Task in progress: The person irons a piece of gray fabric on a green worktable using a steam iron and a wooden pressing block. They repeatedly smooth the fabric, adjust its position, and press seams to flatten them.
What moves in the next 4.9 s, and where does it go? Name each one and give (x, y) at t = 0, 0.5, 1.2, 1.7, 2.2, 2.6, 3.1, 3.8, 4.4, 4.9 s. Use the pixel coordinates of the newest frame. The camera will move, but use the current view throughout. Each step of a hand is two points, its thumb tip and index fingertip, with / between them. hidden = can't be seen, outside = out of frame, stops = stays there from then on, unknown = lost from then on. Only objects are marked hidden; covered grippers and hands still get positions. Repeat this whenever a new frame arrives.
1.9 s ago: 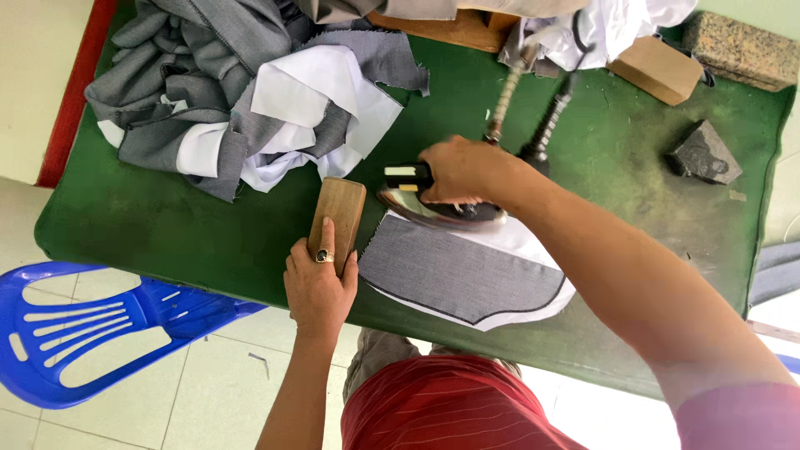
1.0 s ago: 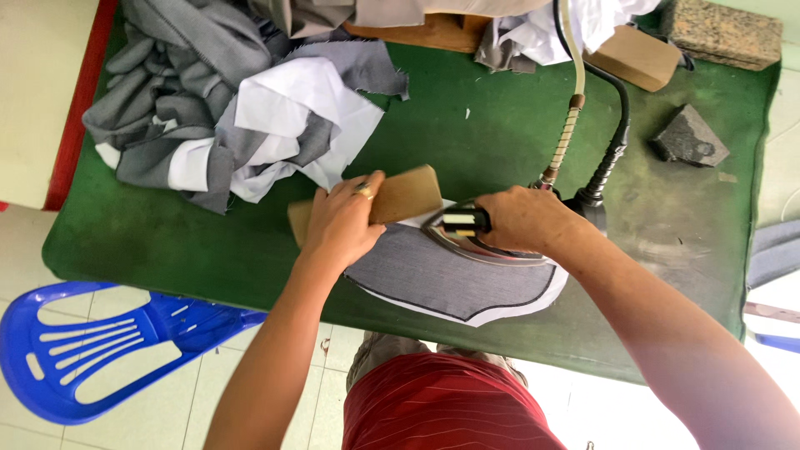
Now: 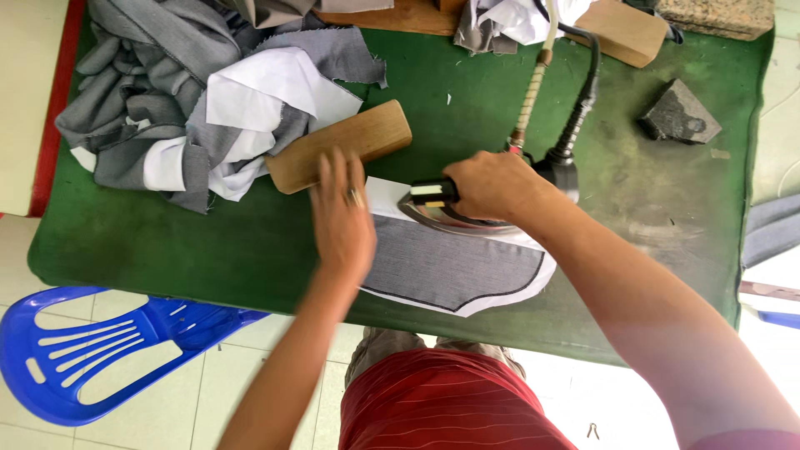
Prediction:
steam iron with black handle: (481, 206) (414, 181) (390, 179) (464, 189) (528, 209) (572, 218) (613, 222) (536, 254) (573, 248) (527, 236)
left hand: (363, 187)/(354, 155) (408, 257)/(368, 221) (408, 257)/(372, 220) (411, 258)/(371, 221) (509, 305)/(507, 263) (550, 327)/(541, 269) (553, 328)/(543, 268) (459, 246)/(441, 203) (464, 252)/(439, 203) (405, 255)/(377, 215)
right hand: (455, 211)/(462, 195) (391, 187)/(398, 173) (337, 181)/(368, 158) (442, 188)/(452, 169) (509, 208)/(519, 188) (550, 216)/(560, 198) (581, 217)/(601, 213) (502, 227)/(534, 224) (546, 206)/(574, 220) (483, 239)/(513, 219)

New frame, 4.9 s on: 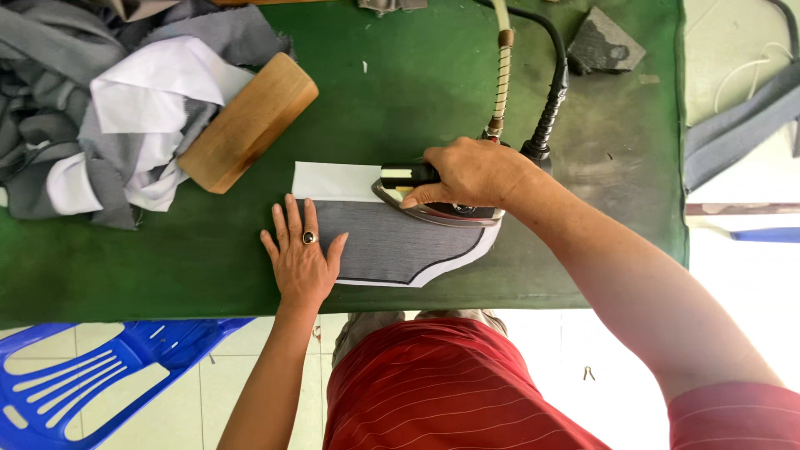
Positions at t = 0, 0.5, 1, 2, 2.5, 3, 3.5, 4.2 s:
steam iron with black handle: (450, 195) (405, 190) (364, 186) (338, 184) (327, 182) (344, 242) (306, 263) (419, 251)
left hand: (345, 236)/(309, 201) (344, 236)/(303, 203) (340, 241)/(302, 210) (343, 245)/(298, 216) (343, 245)/(299, 217) (300, 268)/(267, 245) (235, 261)/(205, 239) (345, 234)/(320, 195)
right hand: (403, 206)/(437, 181) (353, 202)/(389, 177) (308, 202)/(348, 173) (278, 199)/(324, 170) (259, 184)/(309, 163) (290, 261)/(335, 234) (245, 282)/(289, 254) (379, 263)/(421, 244)

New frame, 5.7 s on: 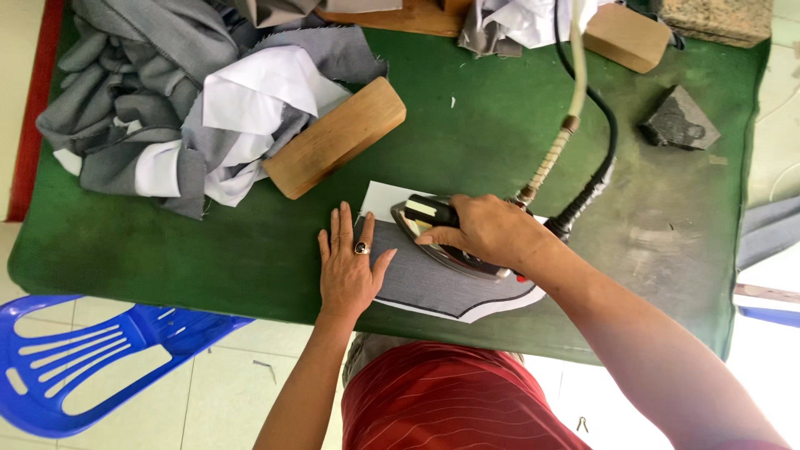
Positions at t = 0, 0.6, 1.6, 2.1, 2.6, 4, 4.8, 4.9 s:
steam iron with black handle: (465, 241) (431, 223) (551, 247) (577, 257) (588, 260) (574, 279) (445, 226) (446, 232)
long wooden pressing block: (335, 138) (335, 138) (388, 205) (403, 200) (432, 207) (358, 209) (308, 207) (309, 206)
left hand: (394, 251)/(368, 213) (373, 244)/(352, 218) (402, 235)/(426, 193) (413, 228)/(441, 192) (443, 239)/(470, 201) (382, 228)/(381, 178) (340, 213)/(317, 168) (340, 214)/(317, 168)
right hand: (421, 242)/(458, 228) (373, 224)/(416, 213) (509, 231)/(537, 230) (540, 233)/(566, 236) (555, 232)/(579, 235) (535, 260)/(562, 250) (384, 225)/(423, 206) (387, 238)/(425, 216)

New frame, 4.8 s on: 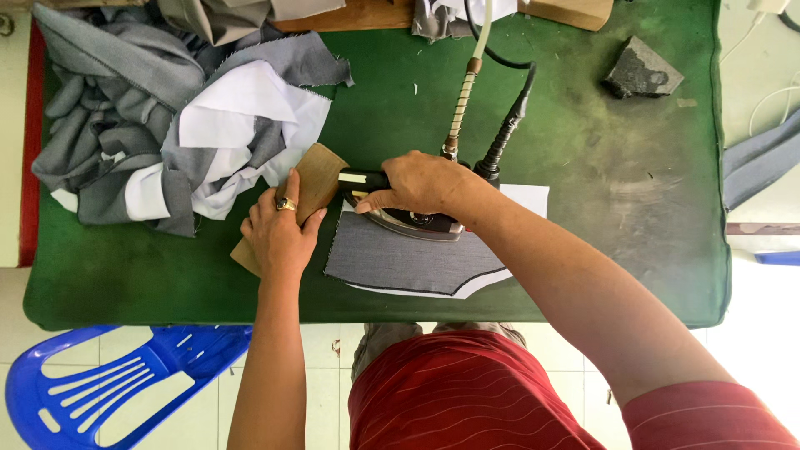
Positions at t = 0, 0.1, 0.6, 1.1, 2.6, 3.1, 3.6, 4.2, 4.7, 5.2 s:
steam iron with black handle: (415, 205) (418, 210) (420, 267) (468, 261) (356, 263) (449, 282) (547, 289) (550, 274) (466, 242) (401, 218)
long wooden pressing block: (290, 210) (291, 209) (291, 209) (292, 211) (251, 258) (306, 265) (359, 266) (399, 275) (317, 281) (308, 287)
left hand: (321, 211)/(292, 172) (321, 212)/(292, 171) (321, 211)/(293, 171) (321, 212)/(292, 172) (283, 259)/(249, 222) (335, 285)/(331, 234) (378, 292)/(398, 248) (415, 300)/(435, 260) (342, 297)/(341, 251) (335, 302)/(330, 257)
right hand: (354, 212)/(394, 190) (359, 222)/(397, 199) (365, 293)/(405, 267) (415, 283)/(448, 260) (300, 299)/(337, 273) (407, 320)/(433, 292) (516, 292)/(549, 292) (519, 262)/(551, 264) (423, 241)/(460, 228) (347, 213)/(388, 203)

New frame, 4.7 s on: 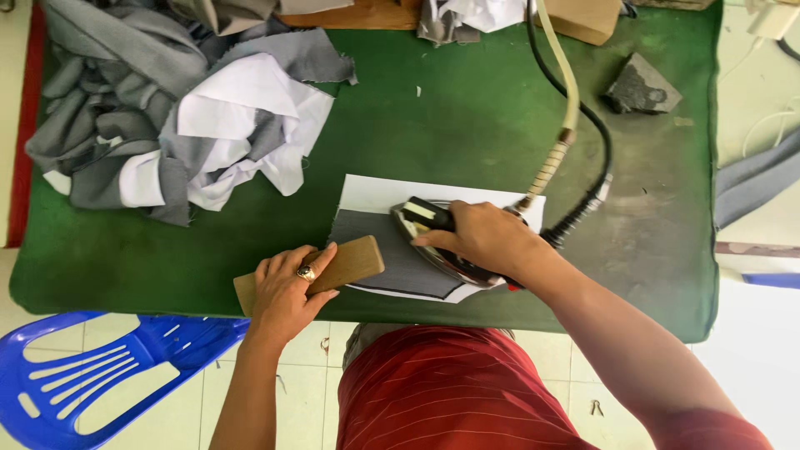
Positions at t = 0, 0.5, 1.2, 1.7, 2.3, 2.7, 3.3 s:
steam iron with black handle: (460, 244) (396, 216) (557, 239) (642, 208) (669, 140) stops
long wooden pressing block: (309, 275) (299, 281) (404, 194) (495, 204) (520, 201) (510, 180) (399, 176)
left hand: (333, 292)/(335, 246) (326, 296)/(324, 251) (422, 220)/(437, 173) (510, 233)/(533, 193) (531, 228)/(557, 181) (426, 244)/(393, 212) (393, 250)/(351, 222)
right hand: (418, 240)/(455, 229) (343, 208)/(384, 201) (532, 202)/(563, 214) (676, 151)/(658, 178) (657, 116)/(703, 67) (518, 210)/(514, 176) (416, 207)/(405, 179)

